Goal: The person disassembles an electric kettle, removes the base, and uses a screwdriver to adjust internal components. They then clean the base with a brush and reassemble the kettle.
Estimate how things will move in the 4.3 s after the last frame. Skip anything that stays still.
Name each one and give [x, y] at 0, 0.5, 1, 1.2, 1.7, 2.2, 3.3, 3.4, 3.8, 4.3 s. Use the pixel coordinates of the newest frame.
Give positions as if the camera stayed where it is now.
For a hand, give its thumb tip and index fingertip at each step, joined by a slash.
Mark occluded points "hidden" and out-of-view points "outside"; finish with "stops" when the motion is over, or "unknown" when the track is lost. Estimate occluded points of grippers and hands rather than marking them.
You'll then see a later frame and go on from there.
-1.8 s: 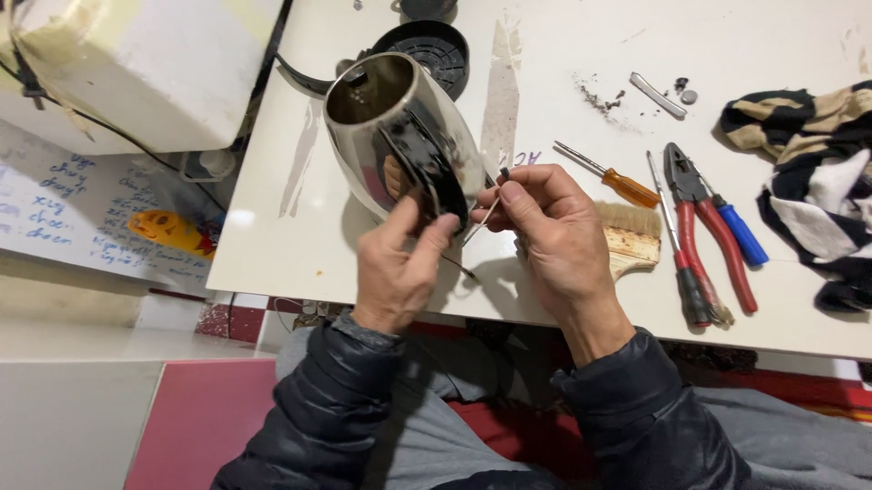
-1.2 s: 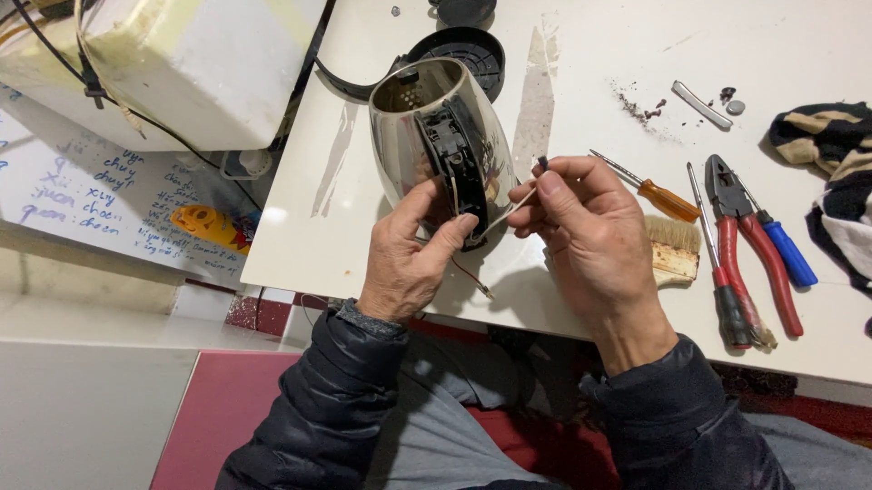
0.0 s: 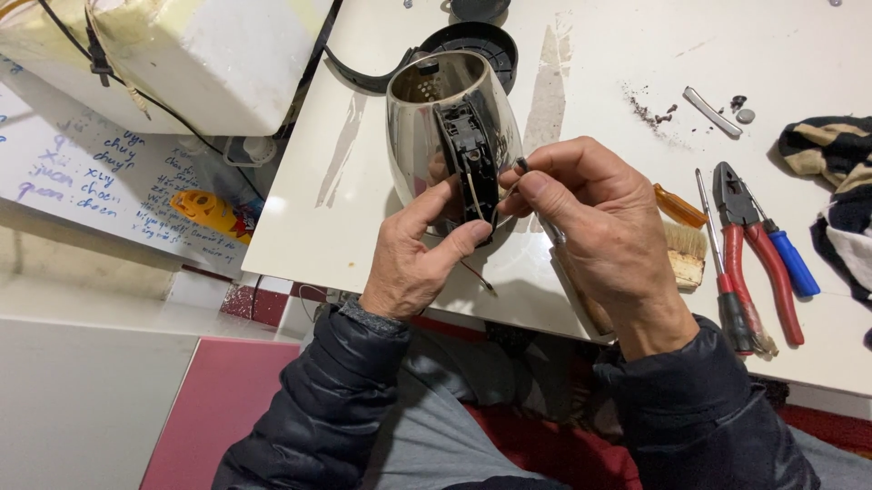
stainless steel kettle with black handle: [452, 140] [453, 139] [439, 140] [439, 143] [436, 144] [442, 142] [437, 144] [424, 149] stops
left hand: [486, 224]/[482, 173] [480, 217]/[473, 177] [492, 224]/[480, 184] [490, 232]/[482, 190] [496, 235]/[487, 197] [501, 235]/[487, 231] [498, 242]/[506, 210] [483, 232]/[503, 187] [466, 160]/[513, 182] [460, 162]/[505, 182]
right hand: [525, 178]/[522, 167] [492, 190]/[491, 177] [494, 187]/[490, 184] [501, 183]/[499, 185] [512, 186]/[514, 191] [524, 205]/[518, 205] [521, 201]/[516, 207] [513, 206]/[507, 203] [516, 209]/[514, 214] [506, 206]/[507, 218]

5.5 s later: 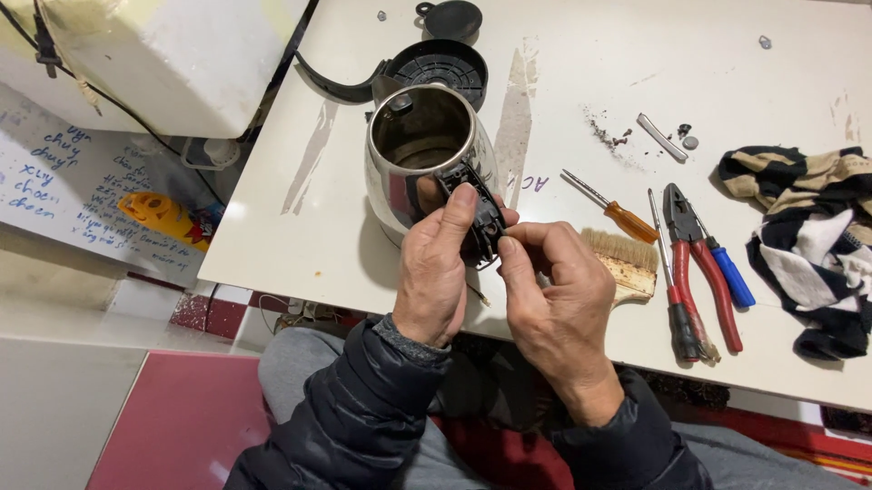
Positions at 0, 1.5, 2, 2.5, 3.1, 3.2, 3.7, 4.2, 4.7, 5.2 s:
stainless steel kettle with black handle: [428, 161] [430, 159] [428, 167] [437, 196] [452, 216] stops
left hand: [463, 185]/[500, 200] [472, 190]/[504, 208] [422, 153]/[470, 175] [367, 119]/[432, 138] [367, 98]/[392, 106] [372, 98]/[393, 108] [381, 102]/[396, 111] [389, 116]/[429, 121] [397, 123]/[430, 120] [409, 121]/[445, 128]
right hand: [513, 235]/[507, 239] [488, 244]/[487, 254] [482, 274]/[489, 228] [483, 281]/[487, 244] [478, 281]/[505, 235] [477, 281]/[504, 235] [488, 273]/[503, 235] [495, 265]/[490, 253] [469, 258]/[488, 240] [492, 246]/[492, 246]

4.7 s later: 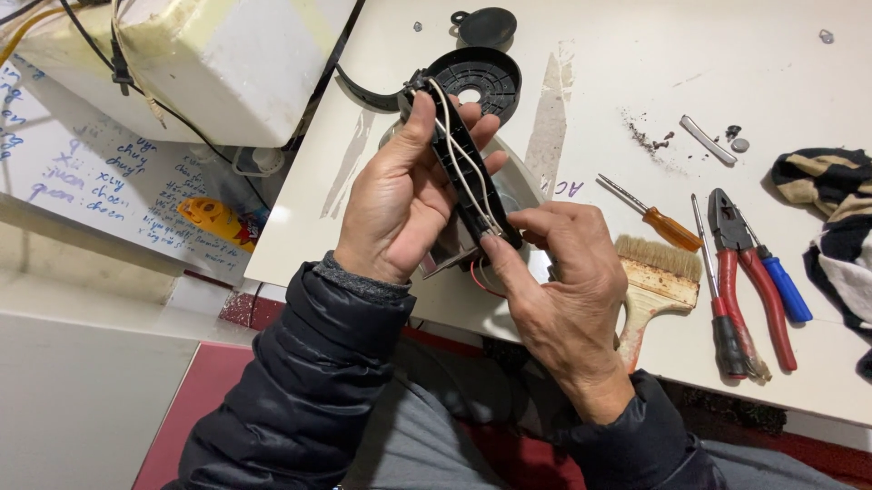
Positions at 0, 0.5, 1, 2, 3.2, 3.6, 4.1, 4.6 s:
stainless steel kettle with black handle: [473, 193] [472, 194] [476, 188] [485, 187] [480, 187] [479, 186] [471, 175] [453, 166]
left hand: [421, 103]/[454, 102] [432, 101]/[468, 110] [434, 97]/[472, 108] [445, 93]/[493, 108] [436, 98]/[473, 104] [476, 120]/[483, 113] [494, 147]/[501, 113] [487, 181]/[494, 139]
right hand: [490, 236]/[508, 218] [513, 224]/[513, 224] [521, 222]/[519, 219] [530, 220]/[532, 216] [532, 235]/[532, 222] [518, 230]/[521, 228] [521, 231]/[521, 232] [515, 247]/[510, 241]

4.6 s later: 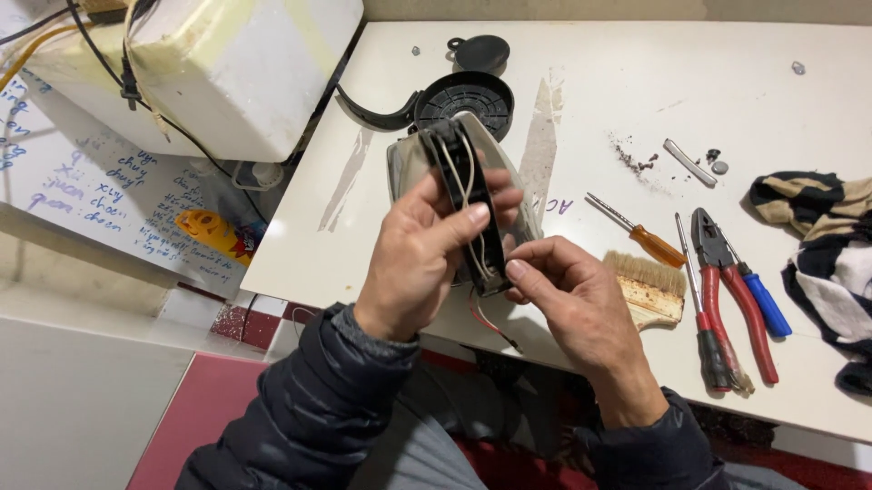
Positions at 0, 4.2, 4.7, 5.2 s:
stainless steel kettle with black handle: [452, 193] [703, 170] [799, 162] [767, 195]
round black plastic kettle base: [466, 105] [387, 243] [395, 256] [402, 257]
left hand: [485, 208]/[492, 168] [331, 270]/[327, 284] [350, 273]/[345, 292] [359, 270]/[351, 289]
right hand: [511, 269]/[506, 263] outside outside outside

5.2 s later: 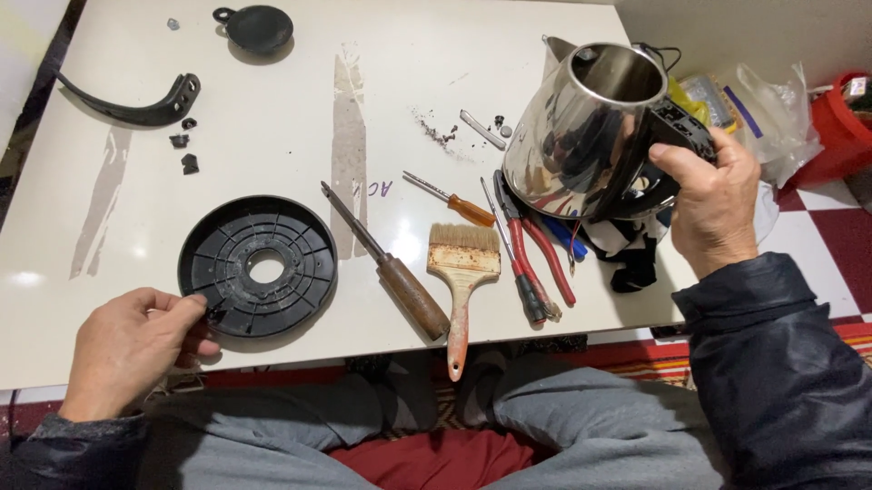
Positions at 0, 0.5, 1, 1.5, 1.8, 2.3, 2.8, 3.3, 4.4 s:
stainless steel kettle with black handle: [593, 136] [586, 151] [600, 202] stops
round black plastic kettle base: [259, 267] [269, 265] [257, 264] [277, 219] [309, 193] [341, 172] [322, 160] [318, 152] [330, 172]
wide paintbrush with cream handle: [462, 271] [462, 271] [473, 275] [486, 264] [480, 190] [348, 200] [368, 192] [379, 174] [351, 188]
left hand: [204, 296]/[200, 322] [216, 292]/[208, 316] [200, 293]/[186, 306] [217, 268]/[229, 252] [261, 244]/[263, 231] [314, 231]/[302, 205] [310, 232]/[302, 203] [304, 231]/[300, 200] [322, 253]/[313, 216]
right hand: [657, 151]/[665, 142] [633, 198]/[696, 128] [491, 379]/[455, 328] [485, 327]/[472, 309] [513, 204]/[506, 176] [366, 210]/[354, 194] [382, 184]/[380, 189] [390, 182]/[401, 166] [377, 210]/[367, 186]

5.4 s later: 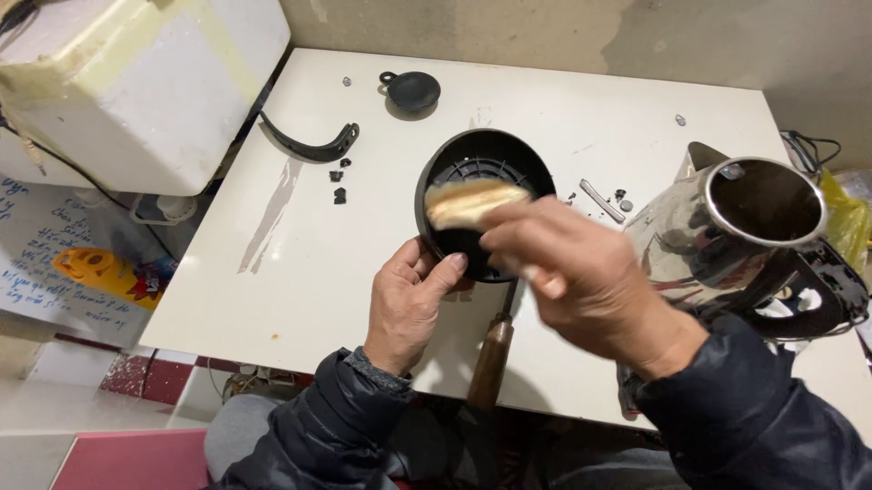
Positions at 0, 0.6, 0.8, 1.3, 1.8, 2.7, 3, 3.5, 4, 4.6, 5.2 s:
round black plastic kettle base: [485, 204] [508, 215] [502, 216] [486, 193] [499, 194] [542, 122] [542, 130] [541, 134] [448, 167] [437, 215] [433, 208]
wide paintbrush with cream handle: [488, 212] [520, 180] [489, 214] [558, 192] [508, 215] [637, 111] [627, 111] [617, 111] [589, 176] [518, 224] [481, 240]
left hand: [462, 256]/[463, 240] [473, 264]/[477, 248] [463, 262]/[469, 243] [449, 250]/[453, 223] [461, 250]/[464, 226] [478, 156]/[499, 128] [494, 157]/[507, 130] [486, 157]/[509, 133] [405, 216]/[414, 203] [403, 275]/[404, 241] [394, 276]/[394, 248]
right hand: [511, 242]/[496, 241] [527, 213]/[509, 212] [518, 251]/[496, 256] [584, 200]/[593, 183] [536, 218]/[540, 198] [662, 155]/[679, 136] [611, 173]/[616, 145] [610, 174]/[613, 145] [610, 177]/[635, 163] [531, 224]/[543, 213] [505, 261]/[512, 234]

